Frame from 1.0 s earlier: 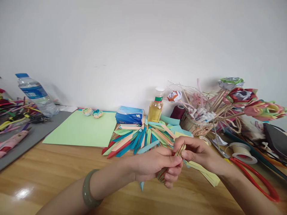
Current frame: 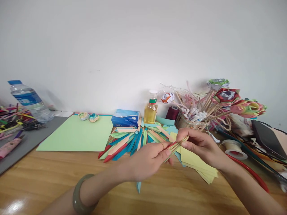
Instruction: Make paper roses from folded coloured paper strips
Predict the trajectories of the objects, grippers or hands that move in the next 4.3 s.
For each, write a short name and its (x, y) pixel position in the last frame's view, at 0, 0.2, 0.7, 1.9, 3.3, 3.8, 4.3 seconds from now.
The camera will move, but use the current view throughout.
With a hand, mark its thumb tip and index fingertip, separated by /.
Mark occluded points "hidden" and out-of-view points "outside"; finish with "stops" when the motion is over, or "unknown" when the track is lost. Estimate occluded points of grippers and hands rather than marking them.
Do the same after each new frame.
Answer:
bundle of folded red and yellow paper strips: (174, 147) (171, 145) (169, 140) (169, 146) (166, 142) (162, 147) (162, 141)
left hand: (174, 150)/(179, 156) (181, 160)/(172, 137) (161, 146)/(165, 138) (173, 140)/(172, 155) (152, 143)/(159, 141) (152, 148)/(154, 154) (161, 141)/(159, 145)
right hand: (180, 142)/(178, 144) (175, 140)/(173, 143) (169, 138)/(168, 139) (170, 143)/(170, 149) (167, 144)/(159, 133) (164, 151)/(166, 157) (170, 144)/(169, 151)

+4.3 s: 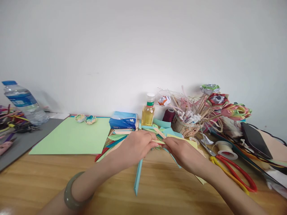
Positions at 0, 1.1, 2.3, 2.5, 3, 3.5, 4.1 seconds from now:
bundle of folded red and yellow paper strips: (160, 143) (161, 144) (164, 154) (162, 153) (163, 152) (165, 160) (160, 153)
left hand: (158, 143)/(157, 147) (166, 147)/(168, 155) (169, 149)/(171, 155) (169, 150)/(170, 154) (170, 149)/(171, 154) (172, 160)/(172, 167) (168, 147)/(170, 158)
right hand: (166, 146)/(166, 152) (162, 149)/(159, 156) (165, 176)/(160, 129) (169, 184)/(163, 128) (165, 175)/(160, 128) (169, 151)/(161, 144) (166, 147)/(165, 149)

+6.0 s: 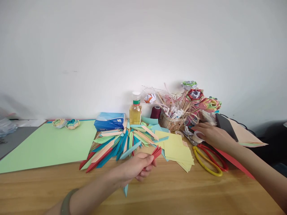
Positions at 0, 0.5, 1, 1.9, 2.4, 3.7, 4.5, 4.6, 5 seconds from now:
bundle of folded red and yellow paper strips: (154, 156) (151, 153) (143, 140) (144, 142) (145, 142) (146, 144) (147, 147) stops
white spool of wire: (199, 137) (199, 137) (199, 137) (201, 136) (205, 130) (182, 155) stops
stack of yellow paper rectangles: (176, 149) (176, 149) (169, 149) (160, 147) stops
short piece of thin gold wire: hidden hidden hidden hidden hidden (182, 177) (181, 176) (181, 171) (175, 154)
long red paper sheet: (233, 160) (214, 151) stops
left hand: (157, 154)/(153, 165) (154, 152)/(151, 162) (144, 139)/(145, 148) (149, 140)/(146, 150) (150, 141)/(146, 150) (150, 143)/(147, 153) (151, 146)/(148, 155) stops
right hand: (199, 130)/(192, 130) (197, 133)/(193, 134) (174, 162)/(170, 144) (199, 136)/(199, 136) (208, 133)/(204, 131) unknown

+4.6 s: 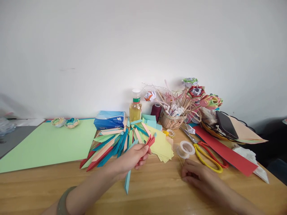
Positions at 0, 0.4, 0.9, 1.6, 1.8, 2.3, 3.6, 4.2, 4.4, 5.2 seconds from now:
bundle of folded red and yellow paper strips: (148, 145) (147, 146) (149, 147) (149, 143) (148, 143) (150, 146) (149, 154) (150, 155) (150, 155) (149, 147)
short piece of thin gold wire: (182, 169) (176, 152) (147, 146) (144, 148) (144, 148) (144, 152) (148, 153) (149, 155) (148, 155) (146, 151)
left hand: (151, 144)/(148, 153) (152, 145)/(150, 154) (153, 152)/(152, 155) (148, 141)/(147, 151) (147, 139)/(146, 151) (150, 142)/(150, 154) (151, 145)/(152, 152) (151, 146)/(153, 154) (152, 144)/(154, 154) (149, 143)/(146, 147)
right hand: (187, 177)/(186, 182) (181, 156)/(181, 160) (152, 147)/(154, 150) (149, 149)/(152, 151) (147, 149)/(149, 153) (148, 150)/(150, 159) (145, 168)/(149, 133) (144, 171)/(150, 134) (144, 170)/(150, 135) (151, 155)/(150, 163)

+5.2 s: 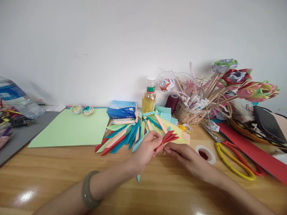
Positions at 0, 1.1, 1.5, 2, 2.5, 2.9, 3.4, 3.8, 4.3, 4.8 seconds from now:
bundle of folded red and yellow paper strips: (165, 142) (166, 144) (165, 141) (172, 164) (166, 147) (168, 147) (170, 146) (170, 145) (174, 146) (176, 147)
short piece of thin gold wire: (164, 146) (163, 148) (164, 148) (168, 161) (164, 149) (169, 147) (170, 146) (171, 144) (175, 145) (176, 146)
left hand: (164, 137)/(161, 141) (163, 140)/(161, 145) (164, 137)/(158, 142) (172, 155)/(165, 153) (164, 144)/(162, 147) (172, 142)/(166, 144) (174, 140)/(165, 142) (172, 138)/(165, 141) (174, 142)/(170, 142) (176, 144)/(176, 146)
right hand: (166, 150)/(164, 158) (172, 157)/(166, 157) (171, 158)/(165, 159) (170, 156)/(172, 167) (174, 156)/(169, 158) (173, 147)/(169, 149) (173, 144)/(177, 139) (171, 154)/(175, 143) (172, 146)/(169, 151) (175, 149)/(170, 150)

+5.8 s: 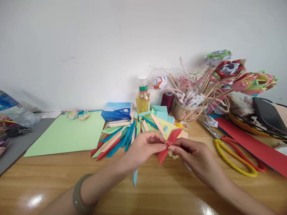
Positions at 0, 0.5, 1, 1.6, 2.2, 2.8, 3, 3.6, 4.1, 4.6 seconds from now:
bundle of folded red and yellow paper strips: (168, 145) (169, 146) (169, 144) (169, 145) (163, 144) (158, 142) (159, 143) (161, 142) (170, 147) (174, 146)
short piece of thin gold wire: (168, 143) (168, 143) (168, 142) (169, 144) (164, 145) (160, 144) (161, 145) (161, 144) (171, 146) (173, 144)
left hand: (171, 146)/(167, 143) (171, 148)/(167, 144) (170, 146)/(168, 143) (169, 144)/(169, 145) (164, 136)/(161, 142) (159, 133)/(157, 138) (160, 134)/(159, 138) (159, 133)/(161, 134) (166, 142)/(171, 143) (178, 158)/(169, 144)
right hand: (168, 144)/(171, 155) (172, 146)/(173, 153) (173, 147)/(174, 143) (176, 148)/(170, 148) (167, 150)/(170, 150) (165, 149)/(162, 148) (166, 152)/(161, 153) (169, 150)/(161, 148) (172, 147)/(166, 148) (175, 144)/(171, 150)

